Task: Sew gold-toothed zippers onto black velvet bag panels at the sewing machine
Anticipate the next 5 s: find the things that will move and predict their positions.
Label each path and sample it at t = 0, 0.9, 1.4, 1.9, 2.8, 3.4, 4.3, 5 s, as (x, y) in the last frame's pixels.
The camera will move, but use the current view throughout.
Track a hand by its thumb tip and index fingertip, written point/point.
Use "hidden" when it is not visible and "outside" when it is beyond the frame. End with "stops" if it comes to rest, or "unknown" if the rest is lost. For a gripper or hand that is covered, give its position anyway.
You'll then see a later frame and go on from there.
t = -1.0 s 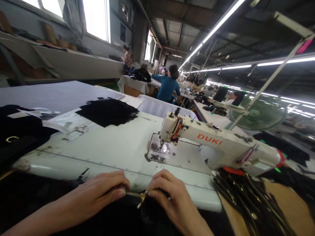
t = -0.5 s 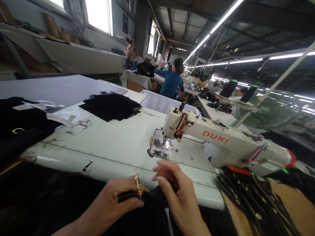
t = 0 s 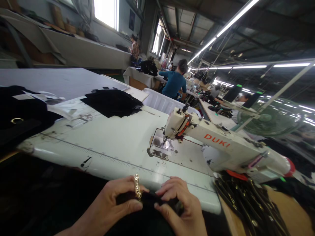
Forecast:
black bag panel with gold zipper: (148, 213) (149, 213) (157, 185) (164, 190) (143, 224) (136, 227) (128, 229) (130, 230)
left hand: (143, 204)/(148, 197) (142, 201)/(147, 201) (143, 185)/(149, 178) (138, 190)/(144, 183) (144, 201)/(139, 202) (133, 208)/(132, 198) (128, 201)/(121, 211) (126, 202)/(122, 214)
right hand: (159, 200)/(165, 207) (160, 196)/(156, 197) unknown

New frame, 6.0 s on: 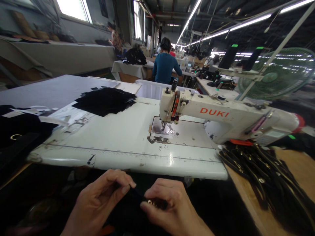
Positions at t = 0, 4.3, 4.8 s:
black bag panel with gold zipper: (135, 210) (144, 113) (156, 97)
black velvet panel with gold ring and leather strip: (15, 147) (15, 147) outside
left hand: (127, 186)/(124, 190) (121, 97)/(122, 95) (29, 142)/(22, 137)

